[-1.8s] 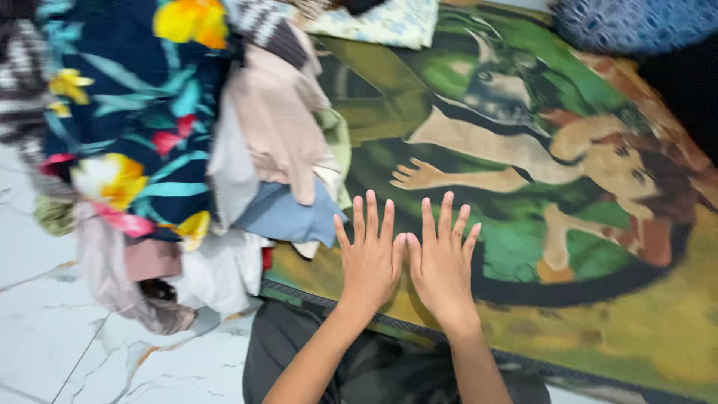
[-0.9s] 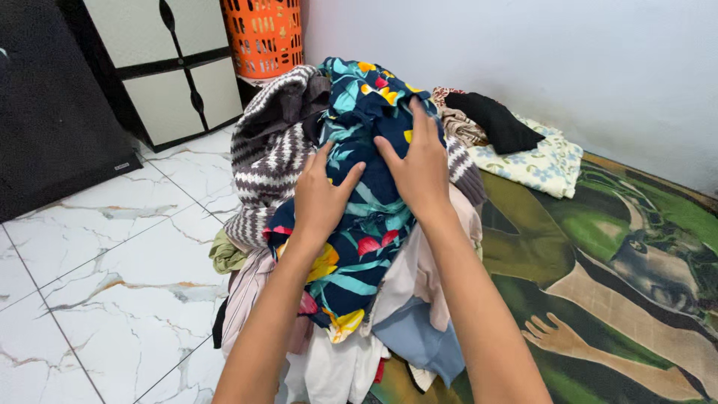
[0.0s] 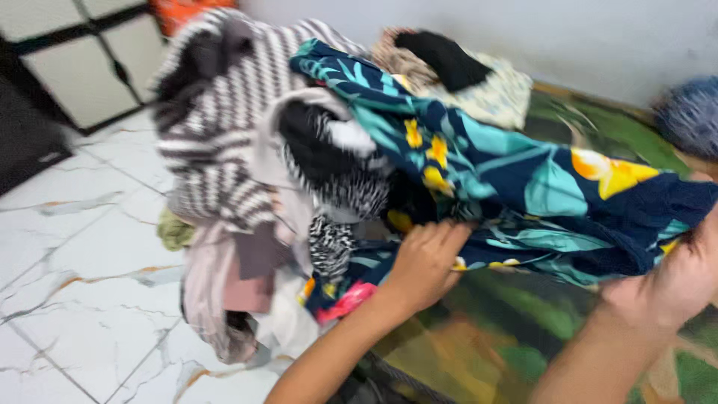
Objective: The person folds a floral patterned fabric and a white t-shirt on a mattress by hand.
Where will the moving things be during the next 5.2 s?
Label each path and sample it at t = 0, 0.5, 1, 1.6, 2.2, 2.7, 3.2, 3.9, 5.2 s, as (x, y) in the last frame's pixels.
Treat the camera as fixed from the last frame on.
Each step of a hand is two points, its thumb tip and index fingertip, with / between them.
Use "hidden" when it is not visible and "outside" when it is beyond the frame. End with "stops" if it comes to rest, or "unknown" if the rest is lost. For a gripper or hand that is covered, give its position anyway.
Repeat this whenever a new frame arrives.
navy floral garment: (505, 196) (523, 352) (537, 346) (539, 308) (539, 308) (500, 324) (529, 350) (523, 351) (517, 351)
white and black patterned clothes bunch: (325, 168) (325, 168) (393, 299) (319, 217) (307, 141) (281, 111) stops
left hand: (466, 267)/(472, 227) (478, 368)/(487, 335) (388, 325)/(384, 281) (295, 214)/(288, 223) (286, 97)/(257, 63) (455, 388)/(458, 323) (445, 300)/(461, 294) (466, 261)/(483, 248) (397, 349)/(397, 319)
right hand: (701, 217)/(681, 215) (642, 384)/(651, 366) (457, 339)/(487, 280) (355, 211)/(342, 174) (335, 107)/(335, 86) (563, 350)/(612, 363) outside outside outside

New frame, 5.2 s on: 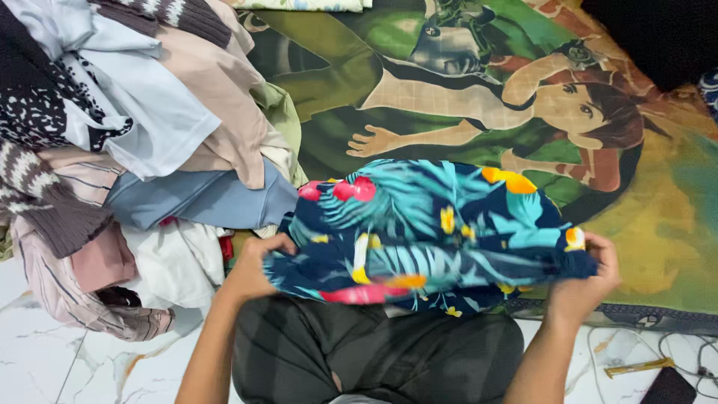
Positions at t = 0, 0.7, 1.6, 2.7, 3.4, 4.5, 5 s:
navy floral garment: (426, 238) (450, 245) (447, 235) (450, 251) (450, 241) (397, 265) (410, 229)
left hand: (294, 277)/(287, 251) (417, 225)/(414, 226) (341, 284)/(338, 278) (266, 328)/(272, 307) (347, 228)/(344, 210) (463, 188)/(464, 181) (519, 221)/(520, 194)
right hand: (571, 237)/(577, 239) (511, 269)/(509, 243) (354, 120)/(360, 59) (551, 244)/(562, 222) (651, 217)/(659, 200) (621, 251)/(621, 244) (657, 212)/(675, 222)

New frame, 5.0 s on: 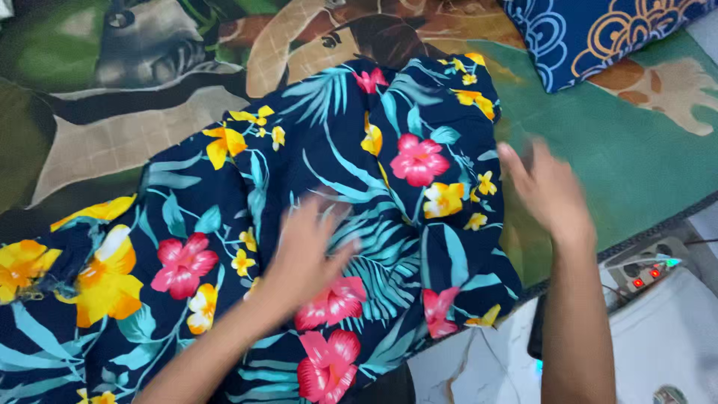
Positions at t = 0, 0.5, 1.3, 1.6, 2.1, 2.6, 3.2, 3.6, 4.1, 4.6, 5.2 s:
navy floral garment: (280, 247) (291, 253) (290, 262) (237, 304) (297, 231) (224, 80) (259, 277) (191, 303) (142, 306) (254, 268) (269, 263)
left hand: (354, 249)/(345, 210) (371, 385)/(383, 358) (234, 393)/(233, 375) outside (21, 265)/(18, 262) outside outside outside outside (94, 369)/(56, 346) (290, 340)/(269, 299)
right hand: (505, 156)/(528, 150) (672, 173)/outside (394, 326)/(382, 305) (479, 291)/(480, 283) (471, 192)/(501, 175) unknown

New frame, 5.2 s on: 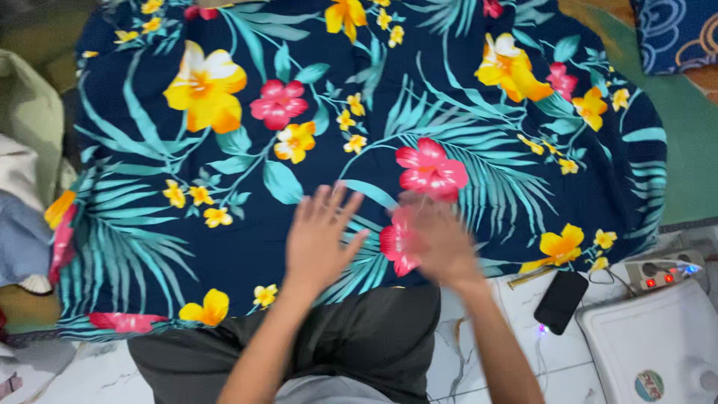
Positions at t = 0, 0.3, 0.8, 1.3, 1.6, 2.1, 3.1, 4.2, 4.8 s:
navy floral garment: (353, 163) (364, 167) (352, 166) (358, 167) (373, 163) (380, 130) (375, 132) (378, 111) (374, 119)
left hand: (364, 232)/(353, 190) (346, 232)/(327, 189) (416, 279)/(441, 251) (300, 307)/(306, 281) (231, 297)/(227, 288) (231, 160)/(223, 155) (441, 218)/(445, 154) (433, 218)/(440, 153) (416, 242)/(408, 194)
right hand: (413, 243)/(417, 210) (628, 203)/(647, 181) (618, 243)/(640, 224) (589, 279)/(584, 271) outside (692, 87)/(670, 91) (671, 122)/(686, 104) (643, 158)/(670, 132) unknown

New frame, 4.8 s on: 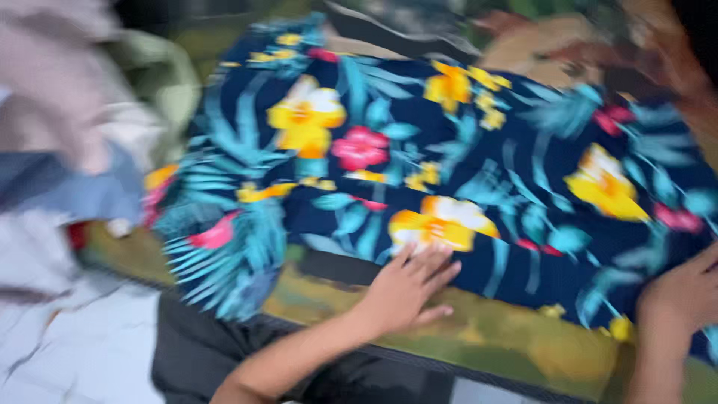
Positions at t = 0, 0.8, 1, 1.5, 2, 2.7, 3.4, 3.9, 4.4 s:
navy floral garment: (438, 180) (340, 163) (365, 155) (332, 150) (327, 154) (318, 176) (318, 176) (331, 180) (337, 183)
light blue garment: (67, 189) (67, 189) (67, 189) (67, 189) (67, 189) (54, 181) (8, 154) outside outside
left hand: (445, 311)/(451, 261) (156, 257)/(170, 224) (162, 234)/(158, 202) (160, 197)/(136, 176) (123, 243)/(132, 227) (155, 188)/(108, 146) (133, 157)/(99, 116) (158, 280)/(156, 256) (149, 288)/(147, 278)

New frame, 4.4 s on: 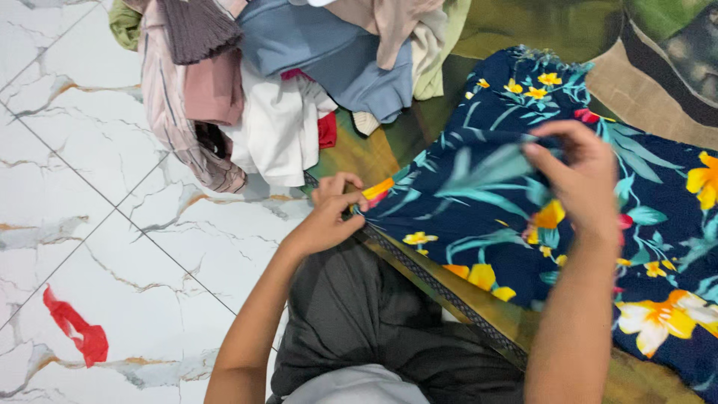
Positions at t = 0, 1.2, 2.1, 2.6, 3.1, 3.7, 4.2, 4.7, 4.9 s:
navy floral garment: (606, 224) (612, 229) (592, 247) (552, 215) (563, 222) stops
left hand: (362, 224)/(362, 213) (459, 253)/(496, 241) (383, 222)/(359, 211) (322, 188)/(319, 189) (432, 236)/(444, 224) (569, 330)/(600, 279) (590, 360)/(622, 307) (645, 398)/(688, 353) (655, 403)/(688, 356)
right hand: (523, 155)/(535, 134) (644, 353)/(649, 328) (518, 115)/(555, 84) (461, 41)/(475, 25) (593, 248)/(587, 228) (651, 365)/(680, 334) outside outside outside

